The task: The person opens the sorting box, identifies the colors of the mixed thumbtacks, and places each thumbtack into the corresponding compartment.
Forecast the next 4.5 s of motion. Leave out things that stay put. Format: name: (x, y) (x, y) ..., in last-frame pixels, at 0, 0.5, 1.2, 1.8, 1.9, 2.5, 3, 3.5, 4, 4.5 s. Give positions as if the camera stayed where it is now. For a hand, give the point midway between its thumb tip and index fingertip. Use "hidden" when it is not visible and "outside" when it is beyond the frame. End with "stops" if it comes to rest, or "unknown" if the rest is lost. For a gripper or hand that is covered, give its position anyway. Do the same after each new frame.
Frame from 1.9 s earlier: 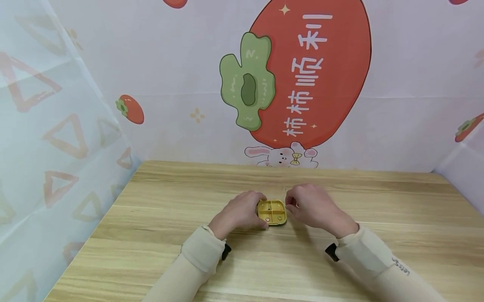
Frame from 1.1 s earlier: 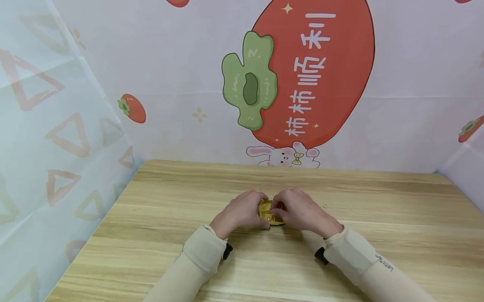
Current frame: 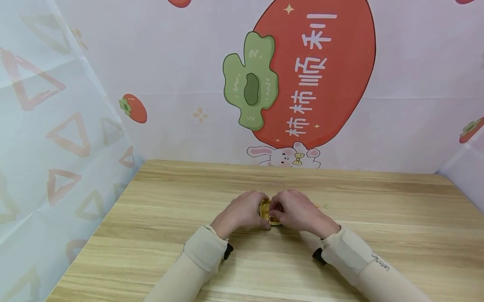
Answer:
yellow thumbtack: (326, 206) (326, 206) (326, 206) (326, 206) (326, 206) (326, 206) (326, 206) (326, 206) (324, 205) (316, 203)
right hand: (267, 215) (279, 213) (306, 204) unknown

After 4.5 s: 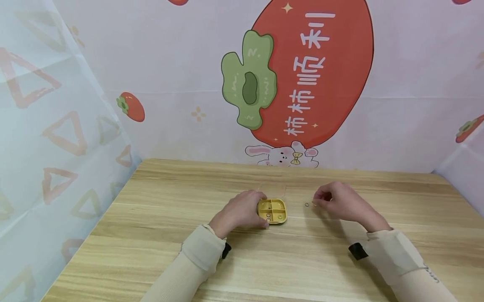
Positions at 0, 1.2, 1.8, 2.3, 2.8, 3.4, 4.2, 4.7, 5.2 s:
yellow thumbtack: (314, 202) (292, 206) (283, 208) (280, 214) (280, 215) stops
right hand: (313, 204) (291, 209) (281, 211) (279, 215) stops

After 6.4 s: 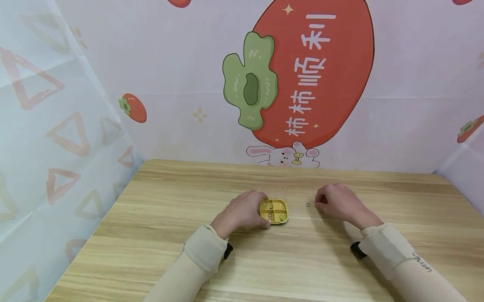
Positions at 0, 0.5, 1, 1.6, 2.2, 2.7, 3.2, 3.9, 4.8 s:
orange thumbtack: (316, 205) (315, 204) (312, 204) (301, 204) (291, 209) (285, 206) (283, 206) (285, 204) (281, 202)
right hand: (316, 206) (314, 204) (311, 205) (300, 208) (289, 213) (283, 210) (281, 209) (283, 208) (280, 206)

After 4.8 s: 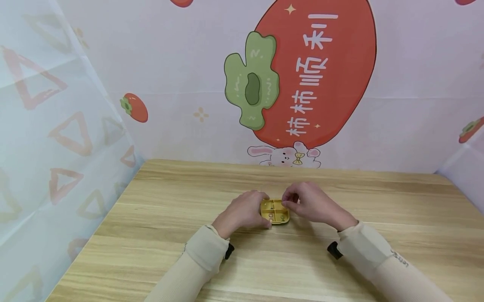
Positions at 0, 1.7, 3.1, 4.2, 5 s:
right hand: (281, 206) (278, 206) (278, 204) (285, 203) (305, 202)

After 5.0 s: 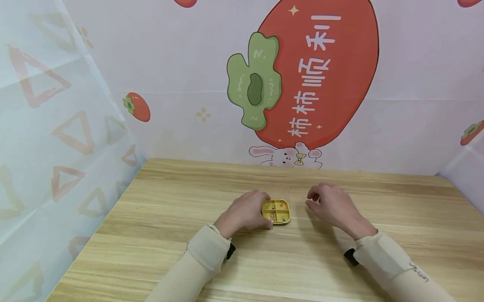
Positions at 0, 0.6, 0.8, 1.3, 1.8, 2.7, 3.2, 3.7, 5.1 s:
blue thumbtack: hidden (310, 206) (310, 206) (310, 205) (310, 205) (310, 206) (306, 204) (301, 202) (273, 204)

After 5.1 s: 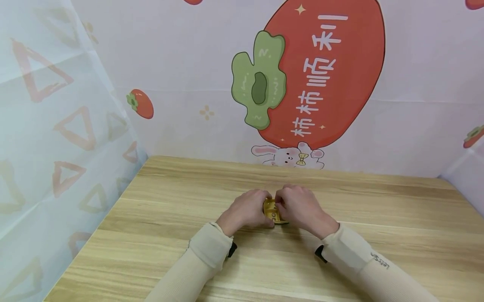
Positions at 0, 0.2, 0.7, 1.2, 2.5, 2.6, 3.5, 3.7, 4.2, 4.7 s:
right hand: (274, 207) (273, 206) (273, 206) (274, 206) (299, 208) (301, 208) (308, 207) (308, 208) (307, 208) (302, 206)

